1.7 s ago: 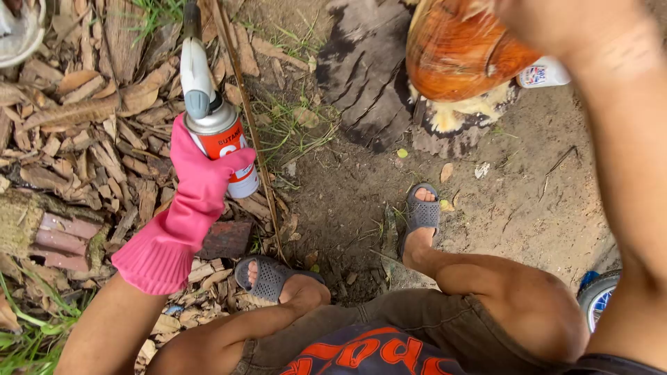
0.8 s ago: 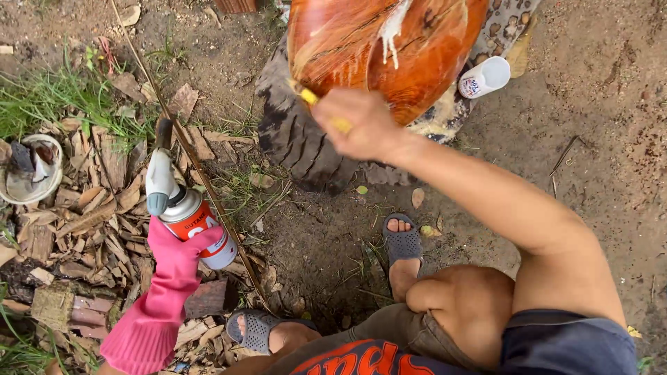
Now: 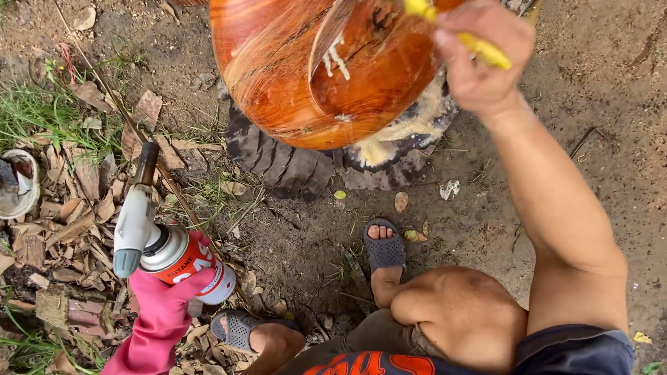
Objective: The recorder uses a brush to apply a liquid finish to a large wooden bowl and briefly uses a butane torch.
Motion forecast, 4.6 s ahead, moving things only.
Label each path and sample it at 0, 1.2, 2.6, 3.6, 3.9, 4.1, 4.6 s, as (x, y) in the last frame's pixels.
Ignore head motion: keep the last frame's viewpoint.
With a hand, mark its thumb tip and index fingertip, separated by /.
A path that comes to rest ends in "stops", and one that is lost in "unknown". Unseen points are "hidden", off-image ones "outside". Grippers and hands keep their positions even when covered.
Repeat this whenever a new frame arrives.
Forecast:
butane torch with red gas canister: (164, 250) (176, 238) (155, 209) (245, 196) (305, 178) (322, 166) (324, 155)
yellow-handled paintbrush: (443, 21) (488, 78) (293, 125) (624, 72) (605, 103) (600, 105) (577, 94)
left hand: (212, 272)/(184, 234) (219, 258)/(194, 227) (183, 239)/(161, 201) (258, 240)/(240, 175) (314, 221)/(301, 154) (332, 211)/(321, 143) (340, 201)/(321, 131)
right hand: (434, 40)/(429, 42) (486, 77)/(485, 72) (311, 151)/(306, 149) (638, 111)/(638, 98) (631, 129)/(629, 124) (620, 132)/(622, 128) (595, 117)/(600, 116)

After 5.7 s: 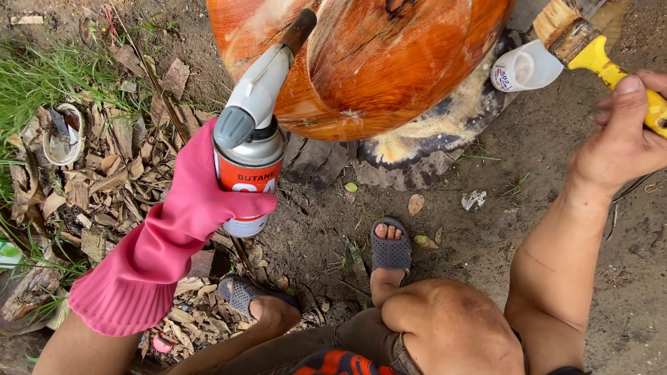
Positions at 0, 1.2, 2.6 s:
yellow-handled paintbrush: (598, 60) (599, 53) (621, 48)
left hand: (269, 204)/(253, 128) (264, 209)/(253, 135) (264, 212)/(253, 145)
right hand: (625, 95)/(630, 85) (627, 98)/(611, 92) (644, 106)/(620, 103)

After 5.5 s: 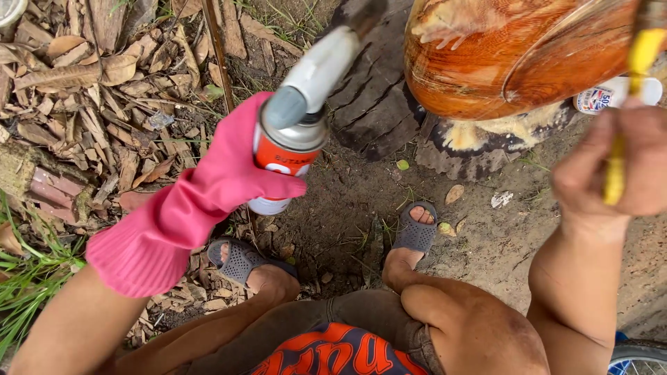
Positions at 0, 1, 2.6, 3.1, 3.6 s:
butane torch with red gas canister: (292, 127) (239, 147) (298, 85) (242, 108) (258, 95)
yellow-handled paintbrush: hidden (432, 53) outside (569, 30) (615, 61)
left hand: (297, 192)/(296, 109) (265, 206)/(260, 128) (328, 154)/(318, 83) (284, 168)/(264, 104) (286, 164)/(277, 106)

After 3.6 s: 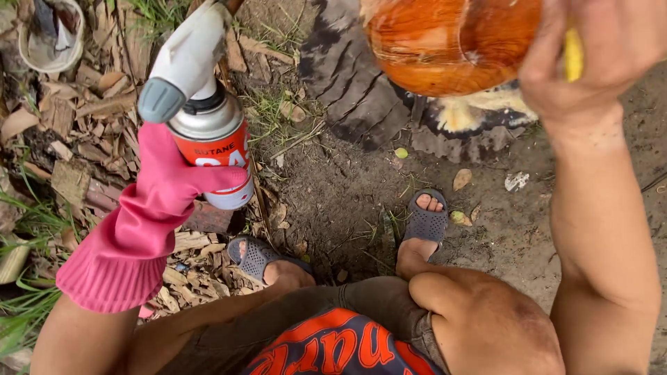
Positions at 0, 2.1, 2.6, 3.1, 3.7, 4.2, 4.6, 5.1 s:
butane torch with red gas canister: (206, 117) (102, 160) (118, 161) (115, 158) (102, 157) (261, 117) (374, 88) (423, 89)
yellow-handled paintbrush: (573, 50) (462, 49) (456, 32) (451, 16) (401, 30) (413, 41) (502, 66) (520, 58)
left hand: (240, 178)/(229, 124) (165, 198)/(119, 137) (179, 198)/(137, 144) (180, 193)/(131, 145) (155, 193)/(110, 146) unknown
right hand: (482, 33)/(478, 23) (456, 47)/(454, 46) unknown

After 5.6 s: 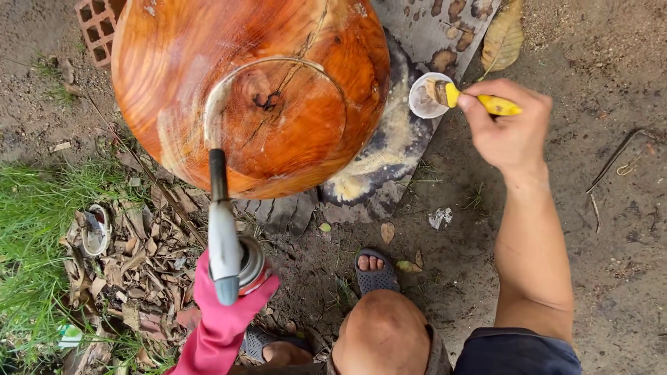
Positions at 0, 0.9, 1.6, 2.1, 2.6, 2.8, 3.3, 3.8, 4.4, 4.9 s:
butane torch with red gas canister: (240, 260) (230, 290) (217, 292) (292, 223) (284, 231) (285, 238) (258, 263) (120, 284) (126, 270) (175, 249)
yellow-handled paintbrush: (462, 99) (325, 123) (287, 182) (529, 90) (474, 62) (489, 56) (584, 43) (242, 147) (236, 104) (280, 215)
left hand: (277, 278)/(245, 238) (265, 306)/(228, 268) (254, 310)/(224, 274) (314, 254)/(276, 206) (311, 259)/(276, 214) (309, 265)/(271, 222) (282, 290)/(245, 243) (154, 305)/(115, 266) (153, 289)/(126, 252) (186, 290)/(173, 233)
right hand: (465, 97)/(469, 95) (343, 134)/(341, 126) (310, 197)/(305, 196) (547, 92)/(551, 93) (485, 68)/(481, 61) (498, 60)/(492, 52) (646, 54)/(635, 57) (263, 177)/(260, 173) (238, 121)/(242, 119) (286, 227)/(285, 223)

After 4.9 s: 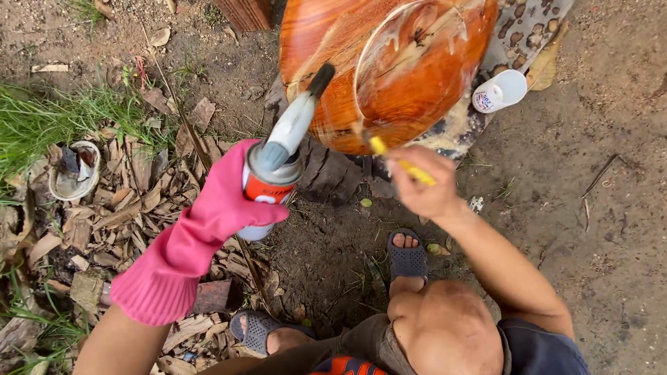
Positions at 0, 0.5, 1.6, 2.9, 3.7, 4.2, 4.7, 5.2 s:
butane torch with red gas canister: (275, 164) (298, 126) (275, 152) (183, 129) (228, 119) (286, 125) (281, 149) (289, 156)
yellow-handled paintbrush: (386, 152) (470, 143) (478, 138) (366, 99) (448, 59) (370, 197) (402, 213) (406, 210)
left hand: (282, 212)/(269, 149) (308, 179)/(300, 118) (285, 199)/(271, 146) (217, 183)/(203, 130) (239, 166)/(231, 111) (280, 176)/(296, 116) (275, 193)/(291, 142) (280, 200)/(300, 147)
right hand: (389, 164)/(388, 161) (477, 143)/(478, 140) (488, 137)/(487, 138) (378, 115)/(377, 109) (447, 83)/(442, 87) (376, 221)/(369, 209) (402, 230)/(404, 225) (408, 227)/(408, 223)

